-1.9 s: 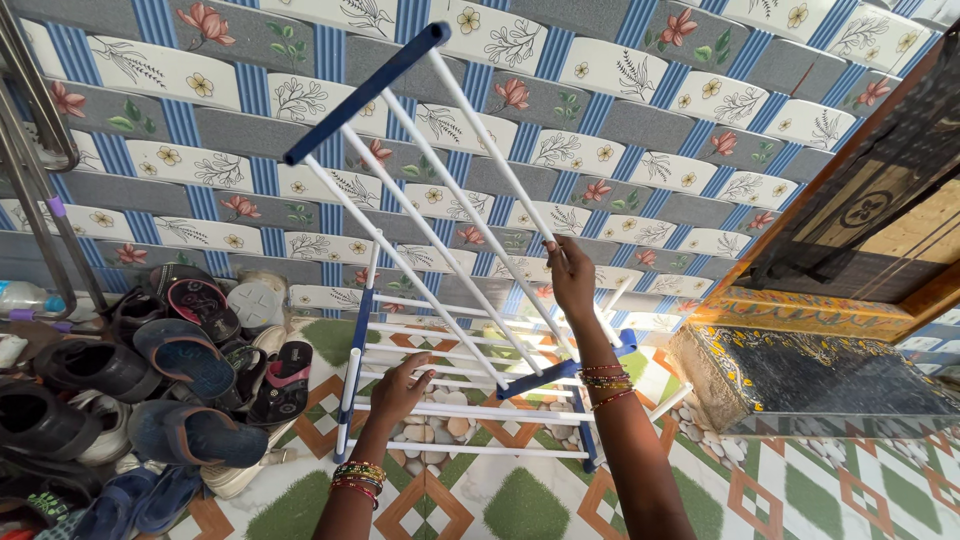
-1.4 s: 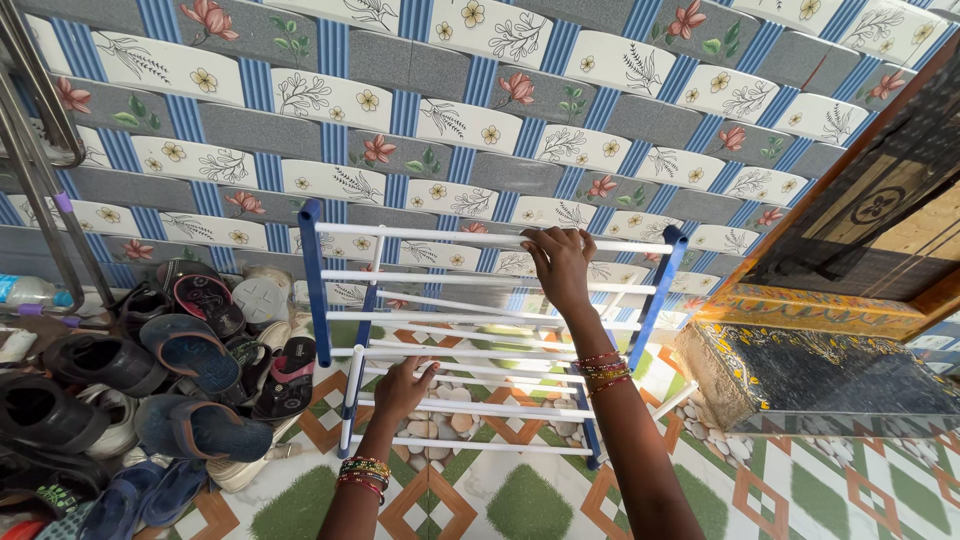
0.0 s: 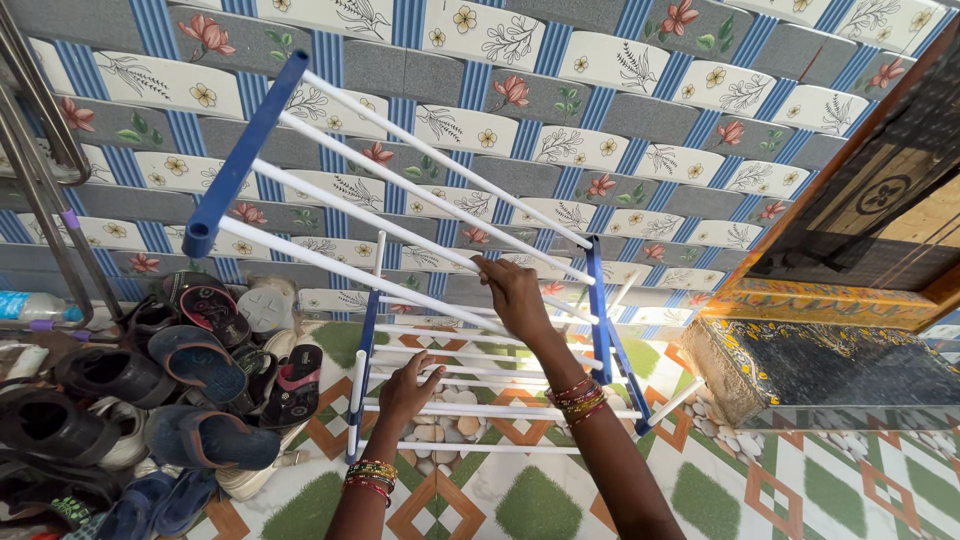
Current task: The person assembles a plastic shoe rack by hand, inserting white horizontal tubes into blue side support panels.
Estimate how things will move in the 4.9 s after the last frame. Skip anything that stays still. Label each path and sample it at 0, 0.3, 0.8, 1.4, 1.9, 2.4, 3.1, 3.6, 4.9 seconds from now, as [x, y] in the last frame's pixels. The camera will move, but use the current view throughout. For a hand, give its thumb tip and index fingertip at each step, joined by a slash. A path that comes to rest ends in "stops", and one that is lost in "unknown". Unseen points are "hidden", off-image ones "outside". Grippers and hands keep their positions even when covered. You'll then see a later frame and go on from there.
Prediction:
shelf panel of white tubes with blue ends: [442, 247] [498, 296] [484, 326] stops
left hand: [442, 369]/[426, 352] [445, 371]/[429, 360] [447, 380]/[431, 360] [426, 376]/[424, 362] [370, 352]/[381, 329] [363, 369]/[371, 362] [355, 369]/[364, 364] stops
right hand: [491, 277]/[474, 255] [518, 313]/[509, 308] [489, 389]/[503, 355] [496, 380]/[510, 366] stops

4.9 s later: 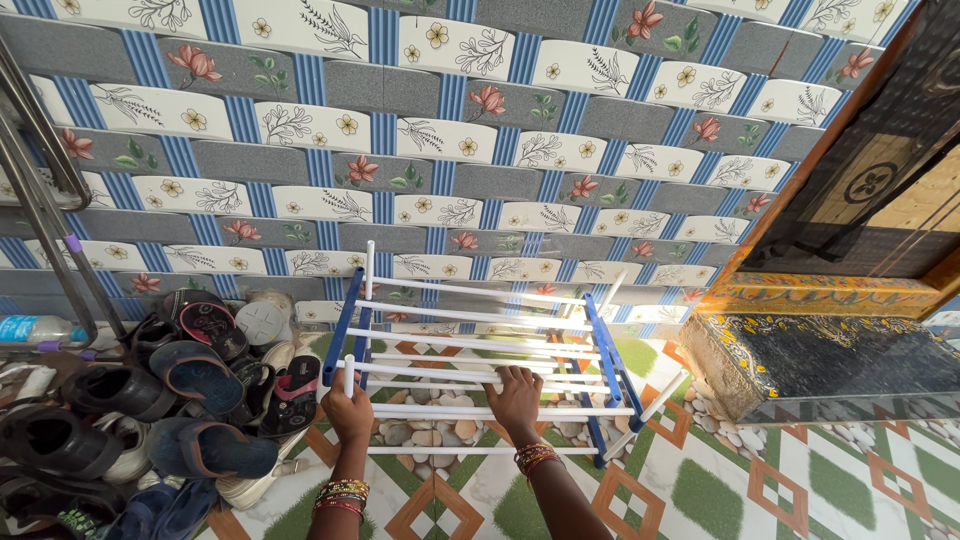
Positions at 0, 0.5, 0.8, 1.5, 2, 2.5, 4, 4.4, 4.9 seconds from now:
shelf panel of white tubes with blue ends: [474, 330] [475, 325] [477, 327] [491, 325] [522, 283] [537, 285] [550, 264] stops
right hand: [487, 385]/[499, 372] [454, 388]/[467, 366] [426, 385]/[440, 375] [452, 332]/[451, 328] [525, 271]/[521, 272] [519, 262]/[520, 259] [517, 255]/[517, 248] [514, 261]/[515, 256] [521, 251]/[522, 243]

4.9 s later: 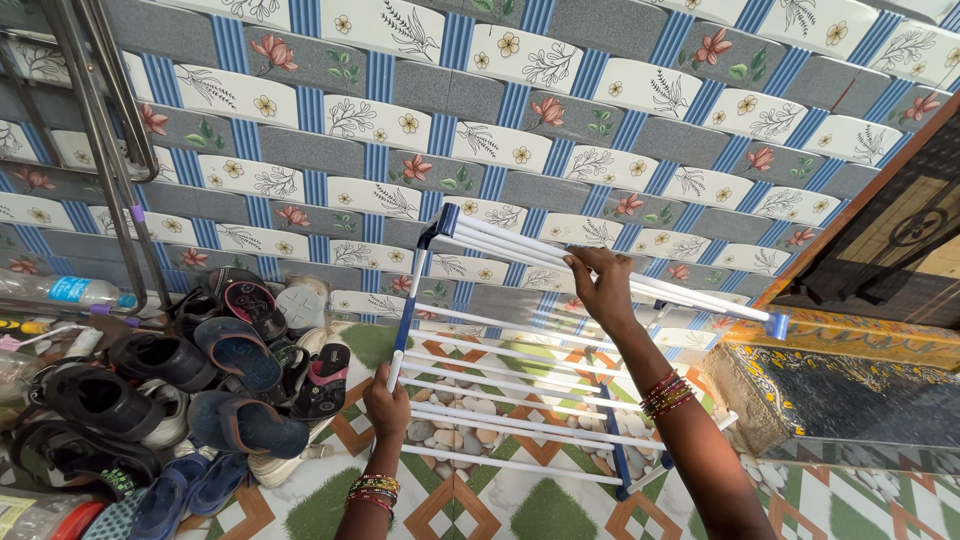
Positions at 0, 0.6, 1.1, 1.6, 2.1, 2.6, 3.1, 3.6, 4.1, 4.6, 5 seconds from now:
shelf panel of white tubes with blue ends: [600, 274] [601, 266] [607, 263] [605, 262] [600, 267] [584, 284] [589, 283] [581, 278] [568, 298] [562, 306] [563, 306]
right hand: [568, 260]/[568, 252] [563, 250]/[564, 245] [568, 252]/[567, 246] [557, 254]/[557, 248] [560, 255]/[559, 249] [559, 292]/[560, 282] [555, 289]/[556, 281] [540, 329]/[539, 316] [541, 347]/[540, 336] [534, 361]/[539, 357] [472, 360]/[481, 290]

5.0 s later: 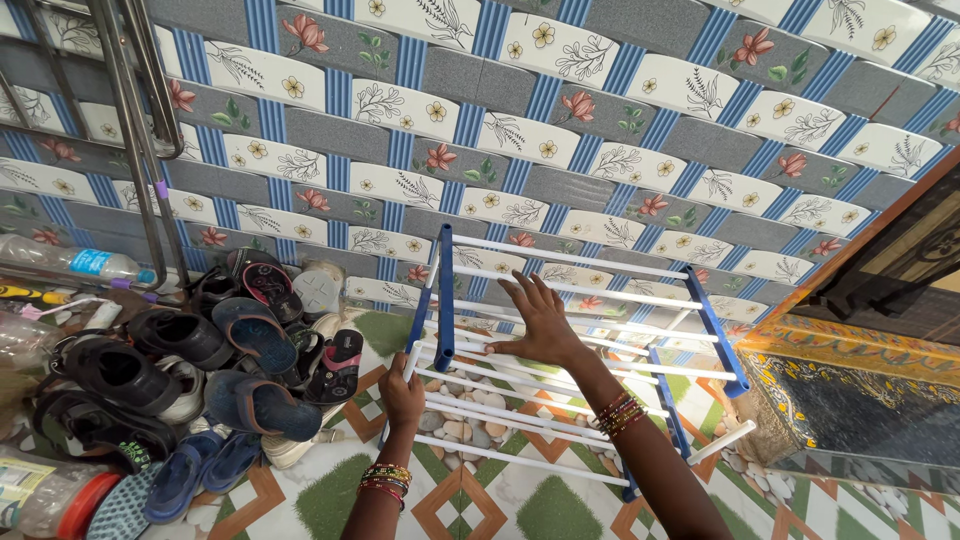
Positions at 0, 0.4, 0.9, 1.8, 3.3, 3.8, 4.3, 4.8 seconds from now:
right hand: [491, 354]/[502, 284] [489, 358]/[473, 295] [498, 322]/[474, 272] [488, 345]/[470, 284] [440, 260]/[453, 234] [440, 259]/[449, 241] [506, 72]/[504, 116] [465, 183]/[470, 203]

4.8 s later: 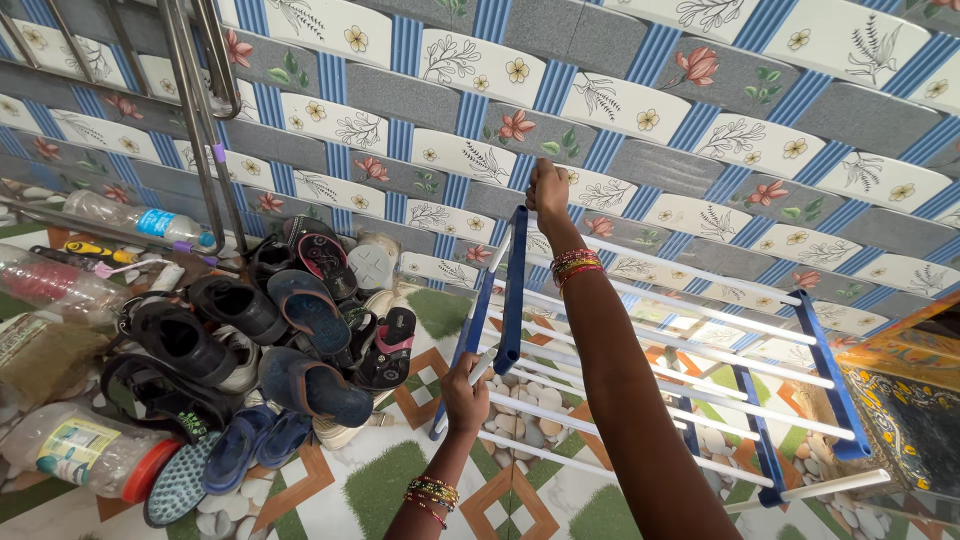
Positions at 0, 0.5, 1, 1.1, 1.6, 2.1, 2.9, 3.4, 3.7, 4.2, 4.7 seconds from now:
left hand: [477, 371]/[478, 369] [474, 363]/[474, 359] [486, 353]/[482, 343] [495, 342]/[489, 342] [502, 340]/[501, 346] [498, 338]/[502, 342] [501, 336]/[506, 336] [503, 338]/[507, 337] [507, 341]/[510, 335] [502, 348]/[499, 341] [478, 322]/[490, 344]
right hand: [541, 159]/[546, 183] [537, 277]/[543, 275] [507, 357]/[511, 323] [508, 352]/[510, 320] [501, 346]/[504, 317] [496, 344]/[501, 314] [495, 339]/[500, 308] [494, 345]/[500, 312] [494, 345]/[500, 312] [496, 349]/[501, 316] [504, 339]/[498, 318]

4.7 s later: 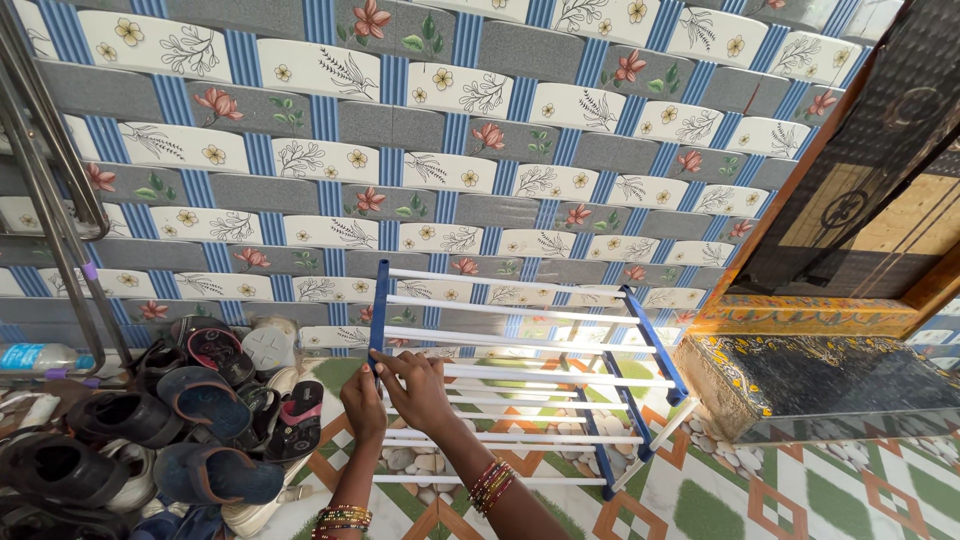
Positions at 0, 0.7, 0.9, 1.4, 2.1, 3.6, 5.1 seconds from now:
shelf panel of white tubes with blue ends: [516, 326] [520, 336] [521, 330] [518, 335] [519, 338] [471, 338] [468, 362]
partly assembled white and blue shoe rack: [498, 411] [498, 411] [498, 411] [498, 411] [498, 411] [462, 429] [484, 437]
left hand: [364, 366]/[380, 384] [354, 367]/[378, 390] [357, 370]/[371, 381] [367, 373]/[382, 376] [383, 374]/[376, 374] [295, 353]/[301, 369] [404, 337]/[364, 299]
right hand: [381, 369]/[374, 354] [400, 270]/[400, 323] [331, 317]/[348, 366] [352, 322]/[358, 366] [371, 377]/[377, 346] [563, 341]/[552, 329] [617, 331]/[625, 321]

